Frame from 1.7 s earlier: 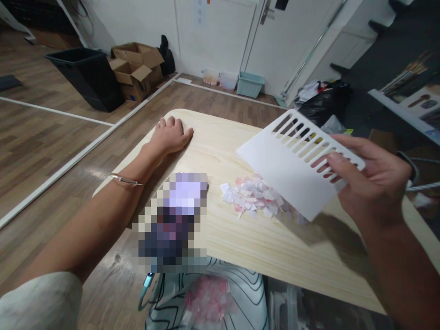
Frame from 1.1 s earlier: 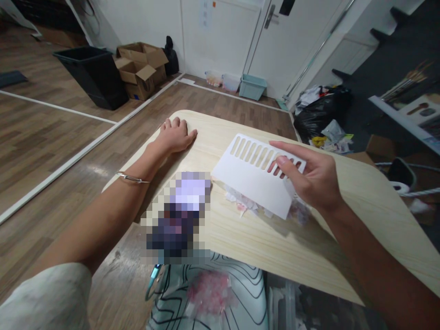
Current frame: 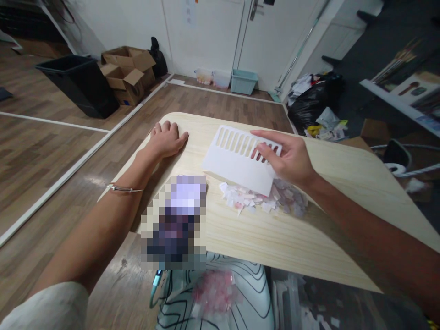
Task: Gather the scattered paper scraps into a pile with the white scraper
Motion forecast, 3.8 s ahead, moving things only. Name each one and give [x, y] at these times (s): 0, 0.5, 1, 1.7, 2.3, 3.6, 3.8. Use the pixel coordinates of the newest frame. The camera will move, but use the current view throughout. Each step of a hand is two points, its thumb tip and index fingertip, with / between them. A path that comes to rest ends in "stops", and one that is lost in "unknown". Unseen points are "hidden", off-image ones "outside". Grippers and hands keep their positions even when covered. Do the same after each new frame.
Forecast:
white slotted plastic scraper: [243, 159] [249, 168] [252, 166] [246, 185] [238, 190] [241, 203] [241, 205]
pile of white and pink paper scraps: [261, 197] [261, 197] [261, 197] [266, 202] [268, 206] [253, 195] [251, 186]
right hand: [253, 146]/[245, 134] [258, 155]/[247, 145] [260, 145]/[242, 136] [254, 165]/[233, 156] [252, 170]/[231, 165] [259, 186]/[243, 191] [258, 195]/[243, 193]

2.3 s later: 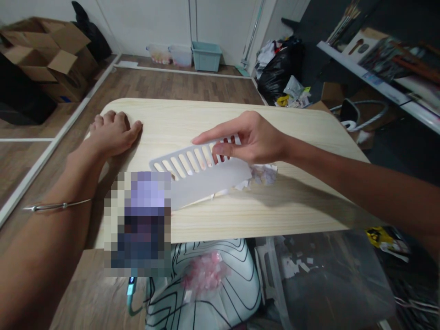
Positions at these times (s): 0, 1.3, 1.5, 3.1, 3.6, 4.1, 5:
white slotted plastic scraper: [201, 172] [199, 186] [201, 188] hidden [329, 175] [302, 191] [324, 226]
pile of white and pink paper scraps: [241, 182] [225, 175] [222, 166] hidden [234, 170] [228, 173] [230, 172]
left hand: [144, 117]/[131, 128] [146, 118]/[134, 115] [147, 119]/[135, 114] [140, 121]/[126, 120] stops
right hand: [211, 148]/[190, 147] [218, 163]/[193, 172] [220, 173]/[195, 175] unknown

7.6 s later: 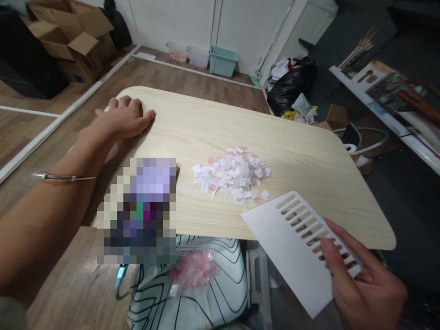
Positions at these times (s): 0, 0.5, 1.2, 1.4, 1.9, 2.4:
white slotted plastic scraper: [300, 247] [289, 262] [287, 234] [297, 232] [322, 241] [294, 246]
right hand: [315, 233]/[323, 223] [307, 242]/[311, 234] [303, 214]/[304, 210] [314, 213]/[318, 209] [334, 223]/[346, 220] [313, 226]/[314, 219]

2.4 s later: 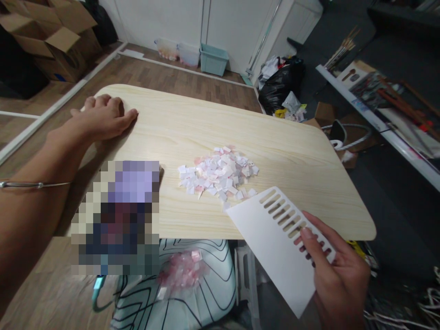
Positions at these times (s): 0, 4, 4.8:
white slotted plastic scraper: [280, 242] hidden [266, 243]
left hand: [136, 106]/[124, 106] [153, 112]/[155, 117] [163, 136]/[166, 135]

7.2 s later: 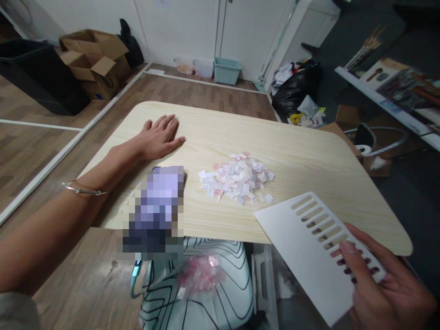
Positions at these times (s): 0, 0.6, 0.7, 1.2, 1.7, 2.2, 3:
white slotted plastic scraper: [324, 251] [327, 249] [326, 250] [302, 245] [317, 255] [327, 256] [330, 259]
left hand: [183, 137]/[183, 123] [176, 144]/[173, 151] [177, 144]/[174, 152] [186, 140]/[172, 152] [186, 141]/[173, 153] [187, 142]/[170, 153] [185, 141]/[169, 151]

